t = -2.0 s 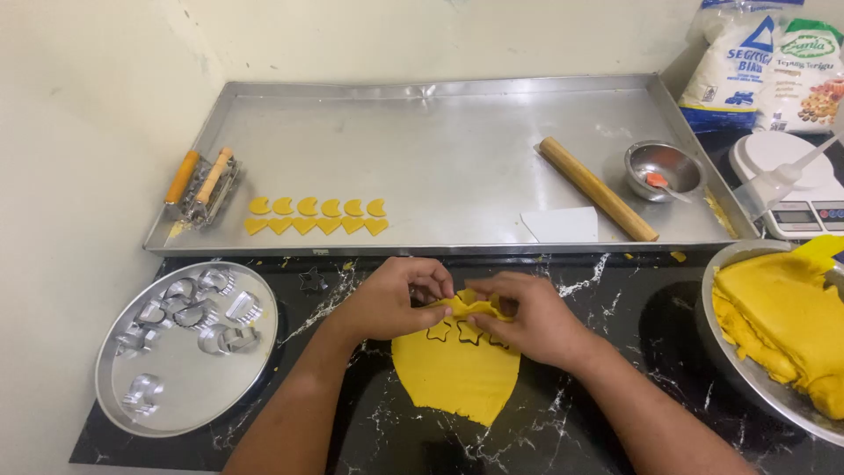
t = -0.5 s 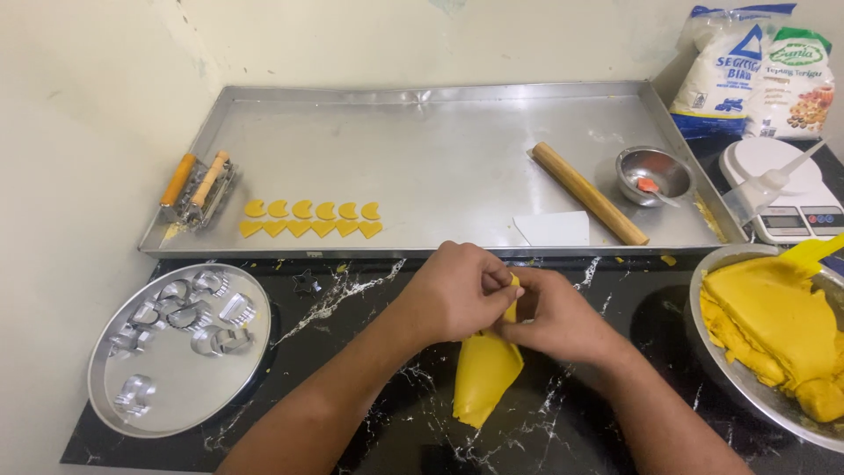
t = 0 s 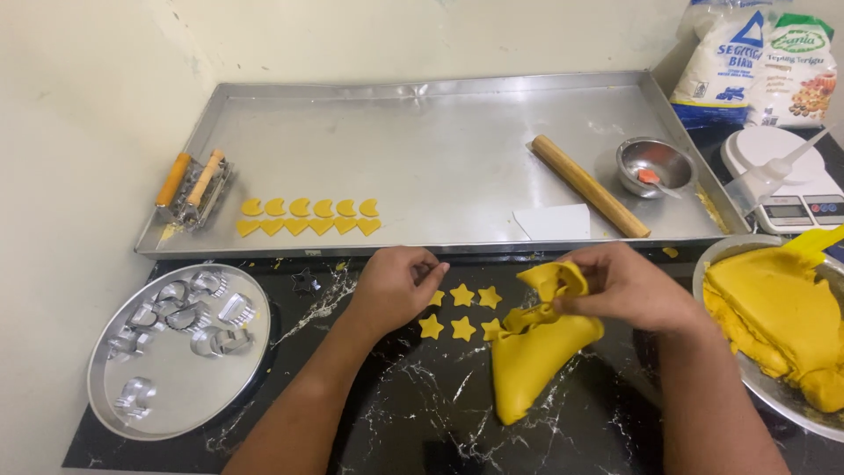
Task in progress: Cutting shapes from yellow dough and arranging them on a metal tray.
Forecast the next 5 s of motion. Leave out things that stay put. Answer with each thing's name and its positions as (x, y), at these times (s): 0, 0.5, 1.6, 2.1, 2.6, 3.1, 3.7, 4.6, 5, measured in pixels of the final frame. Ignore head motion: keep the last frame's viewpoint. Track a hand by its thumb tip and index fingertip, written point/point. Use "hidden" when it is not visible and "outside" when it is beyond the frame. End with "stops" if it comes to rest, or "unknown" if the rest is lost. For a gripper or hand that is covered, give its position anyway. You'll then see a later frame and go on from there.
yellow dough sheet with cutouts: (538, 343) (592, 298) stops
orange pastry brush with clear handle: (655, 182) (655, 182) (655, 182) (655, 182) (665, 183) (662, 174) (686, 148) (648, 175) (652, 169)
right hand: (565, 311)/(546, 289) (622, 255)/(628, 231) (510, 285)/(515, 284) (571, 235)/(580, 227) (666, 207)/(685, 180) (677, 173)/(686, 169) (707, 147)/(712, 146) (653, 180)/(661, 176) (653, 177)/(660, 175)

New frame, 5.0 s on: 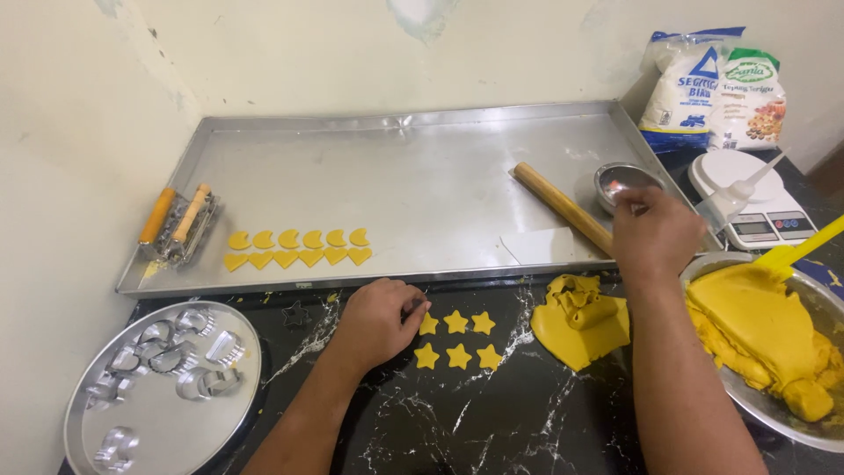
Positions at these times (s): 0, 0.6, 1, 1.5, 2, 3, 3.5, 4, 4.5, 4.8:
orange pastry brush with clear handle: (620, 191) (610, 189) (586, 174) (410, 206) (361, 199) (271, 212) (315, 200) (360, 187) (333, 211) (272, 213)
left hand: (425, 308)/(420, 306) (425, 301)/(418, 299) (434, 285)/(428, 273) (421, 220)/(410, 193) (360, 187)/(356, 191) (266, 200)/(261, 202) (225, 199)/(225, 206) (361, 192)/(359, 195) (327, 198)/(325, 199) (266, 199)/(260, 202)
right hand: (621, 197)/(628, 195) (616, 196)/(620, 198) (587, 183)/(592, 188) (413, 196)/(423, 200) (443, 214)/(457, 206) (448, 229)/(457, 218) stops

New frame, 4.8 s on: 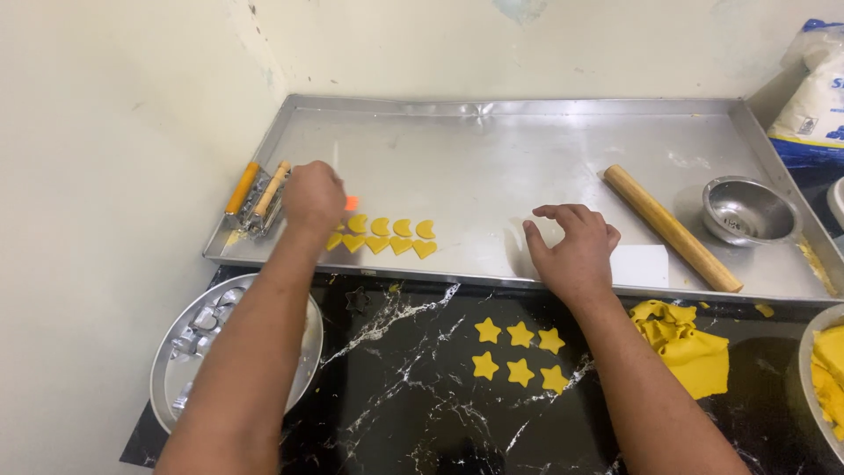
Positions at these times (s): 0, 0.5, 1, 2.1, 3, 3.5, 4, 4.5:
orange pastry brush with clear handle: (346, 195) (395, 191) (451, 186) (728, 190) (742, 228) stops
white plastic dough scraper: (637, 265) (637, 265) (637, 265) (637, 265) (637, 265) (621, 262) (627, 229) (615, 288)
left hand: (341, 180)/(335, 183) (333, 180)/(326, 185) (448, 195)/(445, 197) (484, 268)/(476, 256) (465, 274)/(461, 269) (467, 273)/(464, 269) (474, 276)/(473, 273) (515, 320)/(516, 310)
right hand: (527, 230)/(536, 217) (527, 229)/(536, 216) (527, 226)/(535, 215) (727, 189)/(733, 183) (619, 278)/(605, 233) (616, 281)/(608, 235) (627, 235)/(651, 188) (603, 289)/(634, 250)

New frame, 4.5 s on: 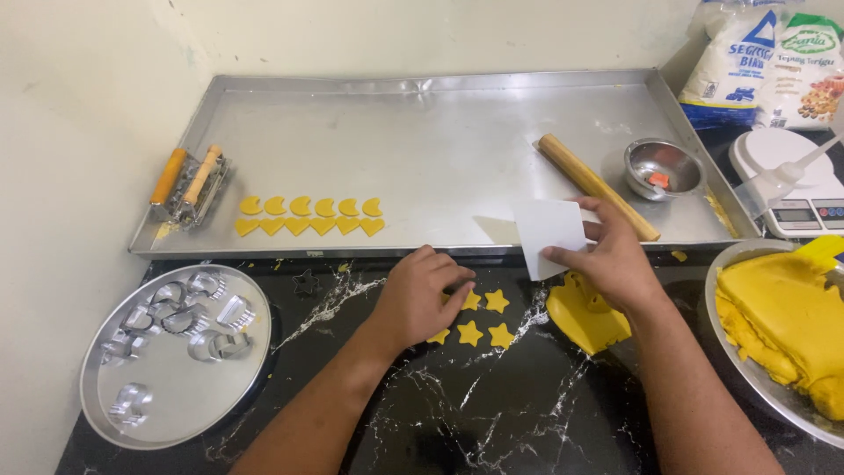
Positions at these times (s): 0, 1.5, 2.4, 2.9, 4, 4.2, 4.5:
white plastic dough scraper: (550, 237) (531, 262) (475, 185) (506, 227) (524, 234) (526, 231) (539, 227)
yellow dough star: (496, 301) (501, 306) (461, 267) (465, 273) (481, 265) stops
left hand: (468, 286)/(468, 276) (495, 308)/(491, 303) (428, 232)/(423, 218) (470, 282)/(455, 275) (479, 285)/(480, 279) (478, 282)/(478, 272) (471, 277)/(472, 262)
right hand: (546, 250)/(572, 212) (528, 261)/(532, 250) (492, 193)/(487, 191) (519, 237)/(529, 230) (535, 236)/(528, 234) (536, 234)/(527, 231) (546, 230)/(544, 228)

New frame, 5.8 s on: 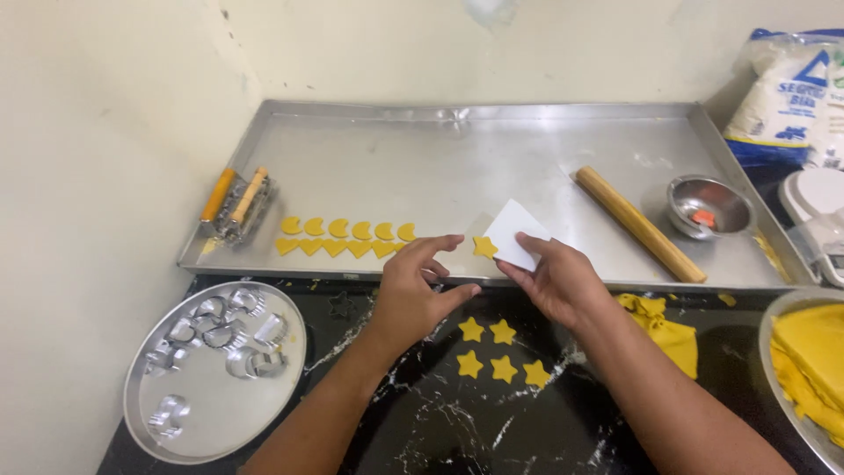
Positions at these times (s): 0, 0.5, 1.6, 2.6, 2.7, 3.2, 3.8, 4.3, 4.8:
white plastic dough scraper: (514, 235) (446, 189) (433, 164) (496, 183) (517, 201) (542, 281) (534, 285) (535, 286) (539, 277)
yellow dough star: (484, 247) (417, 205) (411, 210) stops
yellow dough star: (502, 331) (502, 331) (502, 331) (502, 331) (502, 331) (502, 331) (495, 326) (496, 330) (500, 313)
left hand: (476, 290)/(460, 237) (398, 235)/(397, 188) (423, 236)/(397, 203) (433, 234)/(416, 202) (451, 248)/(438, 222) (502, 338)/(492, 314) (500, 335)/(497, 321) (497, 333)/(491, 324) (502, 312)/(498, 307)
right hand: (523, 233)/(514, 236) (446, 185)/(445, 193) (430, 173)/(442, 169) (501, 183)/(505, 180) (524, 206)/(526, 199) (548, 279)/(550, 275) (538, 282)/(540, 272) (537, 283)/(539, 275) (544, 279)/(537, 272)

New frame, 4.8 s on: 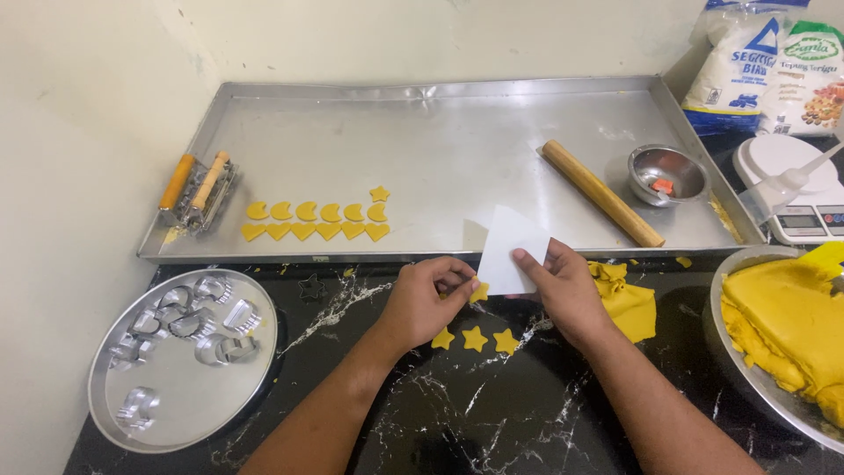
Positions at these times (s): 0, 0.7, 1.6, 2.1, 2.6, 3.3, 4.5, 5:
white plastic dough scraper: (512, 252) (456, 183) (404, 141) (404, 141) (403, 142) (404, 141) (461, 201) (480, 247)
yellow dough star: (477, 292) (420, 218) (356, 186) (357, 186) (357, 186) (356, 186) stops
left hand: (476, 288)/(473, 284) (420, 220)/(416, 209) (354, 181)/(347, 173) (359, 183)/(353, 179) (360, 183)/(356, 182) (357, 185)/(355, 183) (419, 247)/(413, 235) (443, 300)/(438, 285)
right hand: (516, 254)/(510, 248) (463, 182)/(462, 182) (404, 146)/(417, 153) (403, 149)/(419, 157) (401, 149)/(417, 158) (403, 150)/(417, 156) (470, 191)/(470, 198) (487, 244)/(486, 240)

